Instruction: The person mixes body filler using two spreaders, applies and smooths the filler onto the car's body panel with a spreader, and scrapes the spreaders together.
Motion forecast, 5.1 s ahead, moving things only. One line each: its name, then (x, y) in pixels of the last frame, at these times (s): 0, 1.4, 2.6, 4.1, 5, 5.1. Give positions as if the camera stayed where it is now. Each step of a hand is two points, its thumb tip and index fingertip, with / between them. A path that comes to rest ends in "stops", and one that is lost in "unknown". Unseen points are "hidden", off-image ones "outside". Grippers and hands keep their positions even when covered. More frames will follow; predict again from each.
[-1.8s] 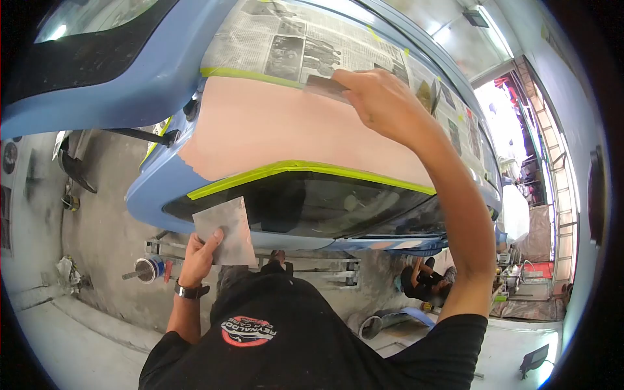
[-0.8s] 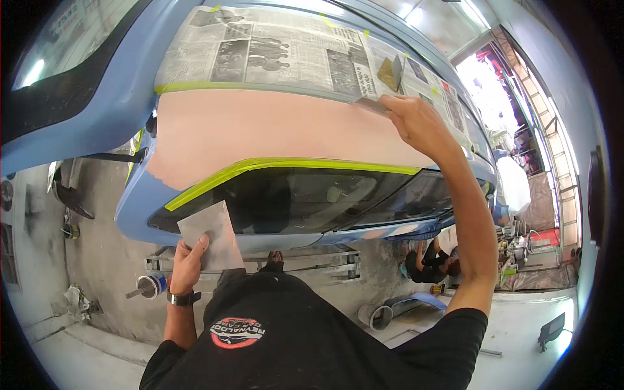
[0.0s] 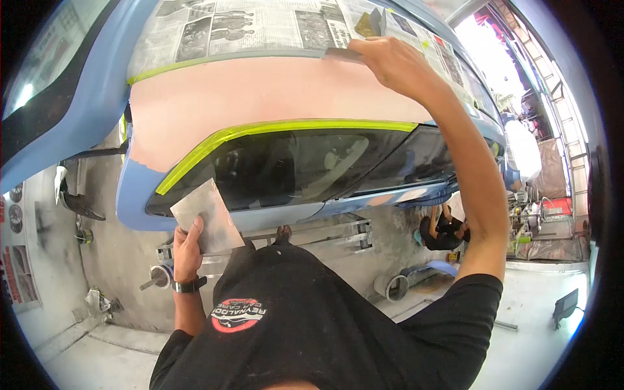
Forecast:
flat metal filler spreader: (208, 217) (213, 210) (215, 207) (284, 199) (174, 331) (171, 324)
flat metal filler spreader with pink edge: (343, 56) (365, 61) (427, 79) (365, 247) (313, 246) (323, 245)
left hand: (197, 220)/(201, 211) (202, 211)/(208, 201) (203, 210)/(206, 201) (275, 194)/(284, 190) (182, 331)/(178, 327) (178, 330)/(176, 325)
right hand: (366, 56)/(358, 47) (387, 62)/(382, 55) (444, 84)/(432, 74) (368, 257)/(374, 247) (319, 255)/(319, 259) (327, 252)/(326, 256)

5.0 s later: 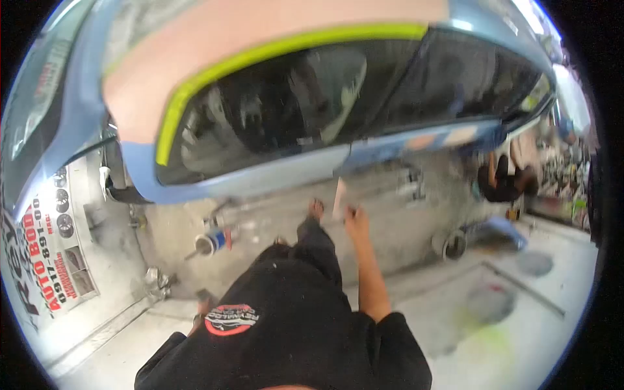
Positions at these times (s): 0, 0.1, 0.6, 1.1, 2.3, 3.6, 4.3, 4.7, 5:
flat metal filler spreader: (206, 297) (205, 291) (230, 242) (260, 232) (362, 280) (370, 287) (368, 297) (383, 290) (383, 302)
flat metal filler spreader with pink edge: (340, 199) (353, 197) (422, 206) (364, 261) (374, 288) (366, 297) (397, 313) (368, 312) (380, 312)
left hand: (213, 297)/(211, 293) (212, 297)/(210, 292) (228, 244)/(230, 247) (254, 235)/(256, 232) (365, 278)/(358, 278) (369, 286)/(373, 282) (371, 300)/(368, 293) (381, 291)/(378, 287) (377, 302)/(378, 306)
right hand: (346, 209)/(349, 214) (356, 206)/(357, 211) (420, 210)/(420, 209) (362, 268)/(367, 265) (370, 294)/(375, 291) (364, 306)/(367, 303) (397, 316)/(402, 314) (375, 315)/(376, 309) (373, 317)/(377, 317)

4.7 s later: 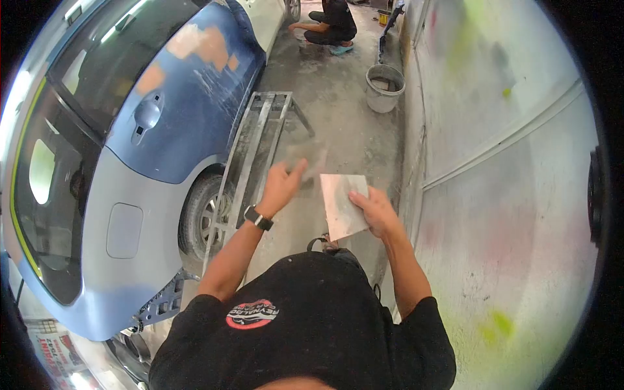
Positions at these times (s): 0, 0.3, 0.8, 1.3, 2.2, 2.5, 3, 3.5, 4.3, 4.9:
flat metal filler spreader: (304, 161) (316, 164) (247, 205) (246, 248) (261, 372) outside outside outside outside outside
flat metal filler spreader with pink edge: (344, 206) (333, 175) (371, 188) (318, 213) (261, 371) outside outside outside outside outside
left hand: (299, 164)/(297, 170) (317, 177)/(323, 178) (249, 215)/(257, 215) (238, 251)/(244, 251) (263, 379)/(268, 378) outside outside outside outside outside
right hand: (352, 193)/(348, 189) (348, 195)/(350, 186) (372, 202)/(372, 197) (320, 214)/(327, 213) (264, 290)/(270, 282) (231, 317)/(235, 309) outside outside outside outside

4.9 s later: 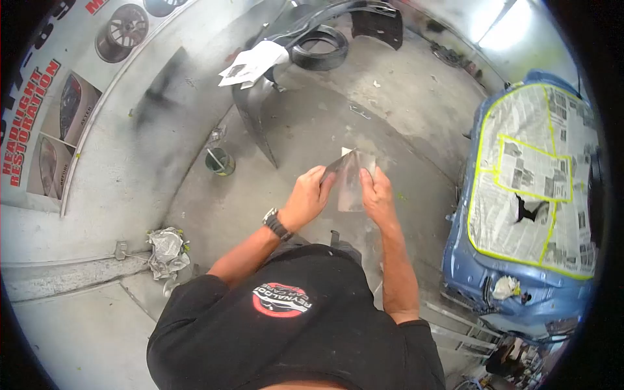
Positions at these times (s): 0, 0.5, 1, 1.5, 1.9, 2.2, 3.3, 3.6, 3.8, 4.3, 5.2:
flat metal filler spreader: (337, 165) (352, 79) (373, 56) (367, 21) (351, 9) (370, 7) (430, 7) (426, 0) outside (439, 1) (466, 9)
flat metal filler spreader with pink edge: (357, 182) (382, 128) (407, 63) (381, 30) (364, 20) (373, 17) (429, 7) outside outside (445, 7) (462, 20)
left hand: (333, 178)/(330, 176) (347, 80)/(342, 82) (369, 49)/(369, 57) (359, 14)/(363, 17) (345, 5)/(351, 8) (362, 0)/(368, 8) (424, 1)/(428, 10) (424, 0)/(425, 1) outside (436, 1)/(438, 1) (465, 8)/(464, 9)
right hand: (363, 172)/(363, 174) (392, 110)/(384, 115) (411, 71)/(411, 69) (388, 44)/(385, 27) (372, 32)/(370, 16) (377, 30)/(375, 17) (429, 13)/(431, 6) outside outside (450, 7)/(451, 11) (464, 18)/(460, 18)

